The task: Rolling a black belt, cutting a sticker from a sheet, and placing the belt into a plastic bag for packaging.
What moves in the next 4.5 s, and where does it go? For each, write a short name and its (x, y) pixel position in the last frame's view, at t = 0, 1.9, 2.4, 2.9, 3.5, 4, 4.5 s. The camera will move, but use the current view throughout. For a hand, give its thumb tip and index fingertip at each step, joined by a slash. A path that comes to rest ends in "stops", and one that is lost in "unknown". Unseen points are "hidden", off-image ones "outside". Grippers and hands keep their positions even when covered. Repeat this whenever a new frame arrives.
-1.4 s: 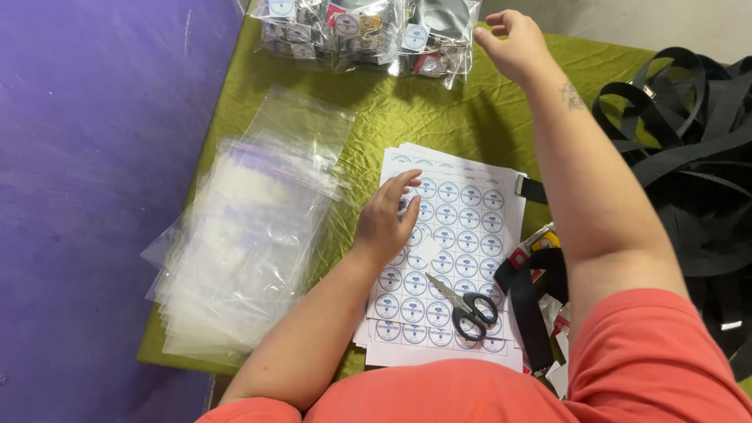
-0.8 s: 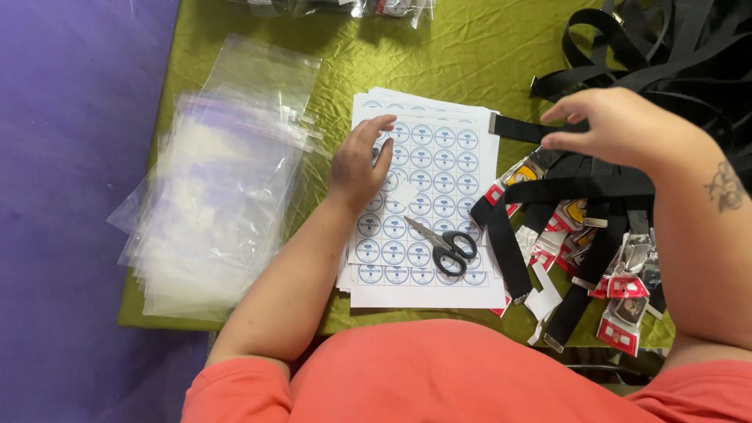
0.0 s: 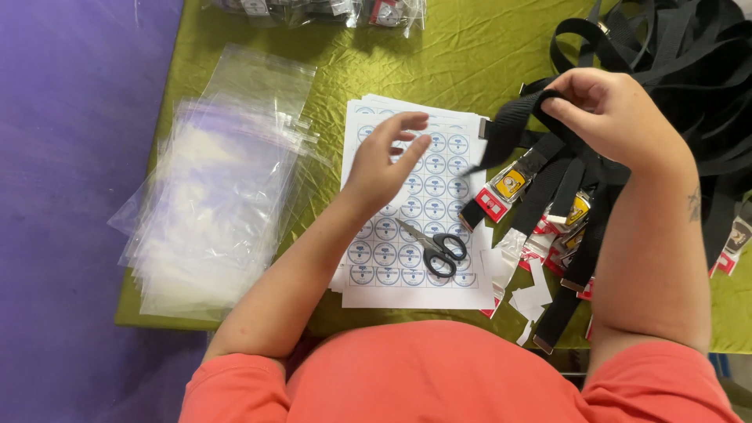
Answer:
black webbing belt with tagged buckle: (535, 108) outside (445, 32) (394, 46) (425, 54) (431, 45) (469, 105)
left hand: (427, 138)/(427, 120) (343, 75)/(351, 101) (300, 37)/outside (404, 92)/(410, 31) (410, 110)/(377, 41) (480, 164)/(484, 128) (457, 141)/(459, 154)
right hand: (545, 104)/(543, 109) outside (545, 73)/(557, 55) (469, 131)/(450, 134) (456, 172)/(450, 137) (536, 148)/(544, 88) (603, 68)/(595, 38)

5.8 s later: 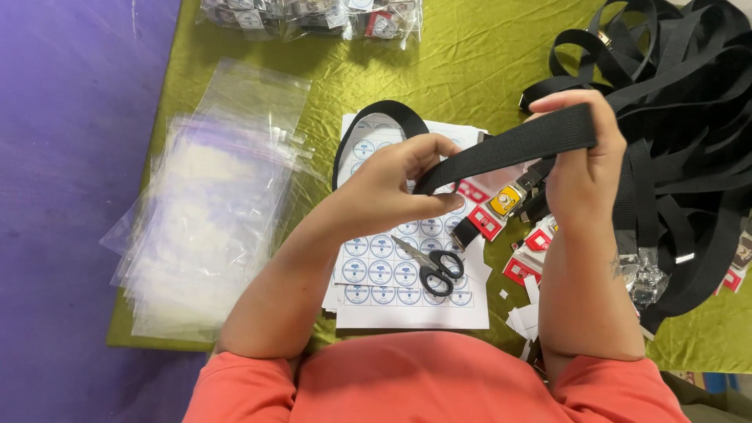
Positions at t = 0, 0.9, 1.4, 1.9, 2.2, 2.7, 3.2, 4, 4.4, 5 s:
black webbing belt with tagged buckle: (499, 150) (478, 179) (467, 162) (467, 159) (455, 195) (475, 170) (510, 133) (437, 180) (461, 179) (504, 146)
left hand: (458, 204)/(460, 169) (440, 182)/(407, 197) (393, 149)/(369, 179) (410, 148)/(368, 175) (452, 171)/(424, 192) (392, 197)/(383, 194) (355, 175)/(359, 167) (435, 200)/(430, 197) (414, 201)/(420, 193) (398, 193)/(404, 188)
right hand: (562, 118)/(534, 112) (534, 175)/(508, 144) (545, 130)/(538, 157) (533, 126)/(521, 137) (468, 168)/(471, 181) (569, 122)/(559, 150) (714, 85)/(697, 115) (450, 185)/(435, 155) (503, 144)/(506, 161) (609, 87)/(599, 107)

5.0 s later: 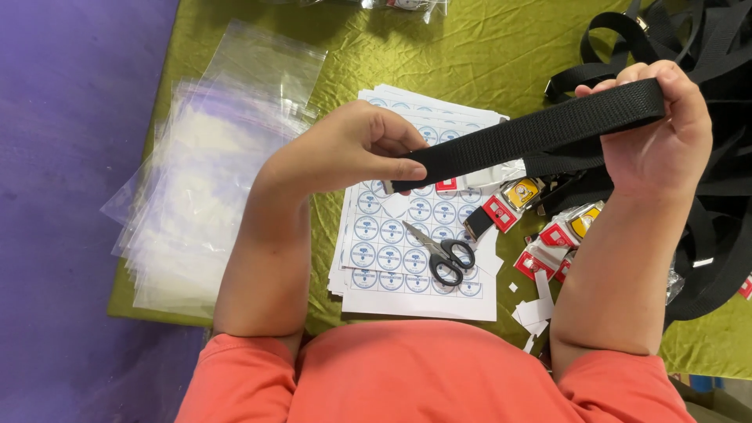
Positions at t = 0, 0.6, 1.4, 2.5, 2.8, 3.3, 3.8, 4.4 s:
black webbing belt with tagged buckle: (541, 132) (511, 72) (481, 92) (490, 138) (500, 136) (491, 150) (491, 154) (483, 154)
left hand: (423, 176)/(429, 171) (448, 130)/(457, 113) (463, 124)/(461, 98) (454, 112)/(468, 117) (470, 131)/(470, 118) (463, 141)/(468, 128) (463, 151)/(466, 138) (457, 128)/(460, 105)
right hand: (662, 74)/(648, 96) (548, 92)/(528, 109) (479, 138)/(471, 126) (488, 132)/(489, 116) (495, 129)/(503, 110) (495, 136)/(502, 110) (500, 131)/(508, 109) (499, 121)/(504, 120)

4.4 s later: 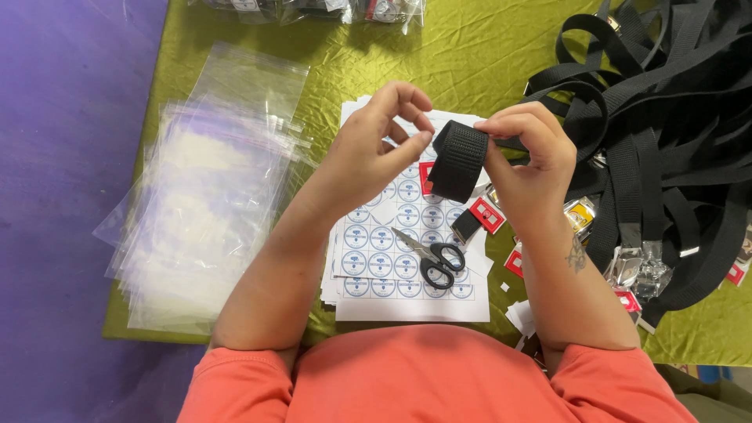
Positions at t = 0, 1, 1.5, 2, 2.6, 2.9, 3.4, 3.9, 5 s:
black webbing belt with tagged buckle: (459, 160) (462, 133) (436, 138) (443, 127) (444, 158) (436, 143) (444, 121) (431, 157) (432, 165)
left hand: (431, 136)/(433, 115) (458, 168)/(433, 125) (431, 161)/(437, 109) (412, 155)/(419, 105) (428, 180)/(433, 137) (422, 157)/(430, 117) (408, 128)/(418, 84) (415, 183)/(425, 125) (432, 169)/(431, 128)
right hand: (473, 128)/(477, 126) (486, 120)/(487, 101) (452, 142)/(461, 124) (456, 164)/(465, 117) (444, 169)/(443, 122) (446, 169)/(451, 118) (455, 161)/(465, 109) (441, 172)/(437, 134) (451, 148)/(439, 135)

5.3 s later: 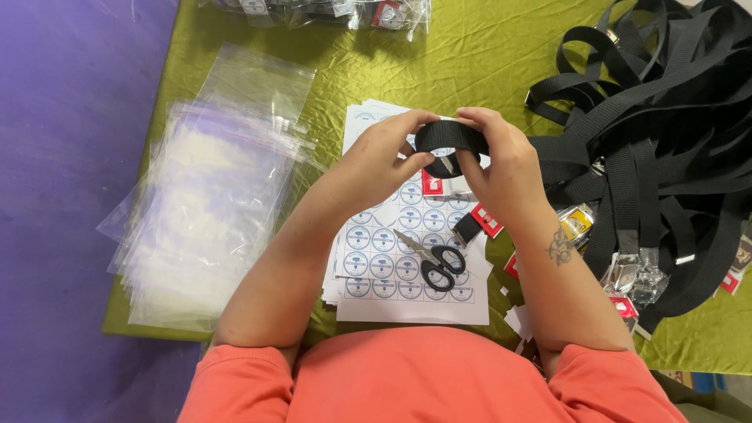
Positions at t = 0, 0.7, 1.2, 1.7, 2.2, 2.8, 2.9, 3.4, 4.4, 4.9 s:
black webbing belt with tagged buckle: (449, 141) (462, 114) (444, 143) (452, 130) (443, 138) (449, 129) (448, 129) (435, 158) (422, 120) (435, 130)
black-handled scissors: (431, 261) (431, 261) (431, 261) (431, 261) (431, 261) (431, 261) (431, 261) (431, 261) (427, 257) (501, 201)
left hand: (429, 154)/(435, 116) (427, 141)/(432, 99) (438, 171)/(432, 110) (461, 152)/(453, 145) (409, 103)/(402, 111) (456, 142)/(448, 150) (454, 143)/(448, 152) (416, 106)/(428, 123) (392, 85)/(404, 96) (414, 99)/(415, 113)
right hand: (462, 142)/(460, 113) (484, 134)/(498, 84) (466, 151)/(466, 115) (463, 152)/(471, 118) (464, 151)/(472, 118) (457, 151)/(472, 120) (459, 152)/(473, 119) (462, 166)/(462, 133) (440, 277)/(460, 266) (518, 229)/(527, 209)

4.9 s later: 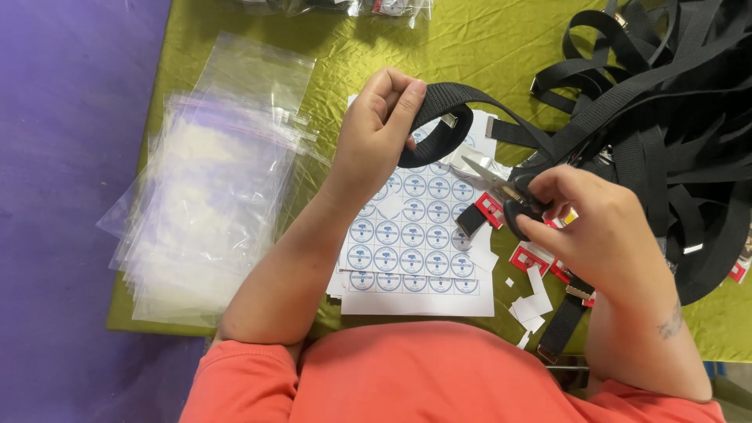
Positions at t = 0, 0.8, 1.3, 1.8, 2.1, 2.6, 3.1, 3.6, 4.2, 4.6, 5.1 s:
black webbing belt with tagged buckle: (441, 120) (446, 123) (427, 110) (427, 104) (434, 106) (487, 124) (622, 56) (415, 121) (405, 142) (407, 141) (417, 142)
black-handled scissors: (508, 193) (499, 171) (466, 218) (419, 238) stops
left hand: (419, 88)/(420, 103) (434, 97)/(430, 114) (408, 80)/(410, 95) (401, 74)/(405, 88) (399, 75)/(415, 84) (462, 120)/(457, 86) (469, 144)/(456, 87) (393, 128)/(376, 94) (394, 138)/(397, 130) (392, 136)/(396, 126) (390, 123)/(400, 127)
right hand: (524, 221)/(534, 200) (510, 199)/(538, 177) (476, 237)/(495, 221) (455, 177)/(469, 162) (440, 154)/(474, 89) (505, 124)/(498, 94) (704, 25)/(725, 67) (427, 103)/(423, 103) (423, 127)/(420, 109) (472, 192)/(463, 191) (438, 175)/(452, 172)

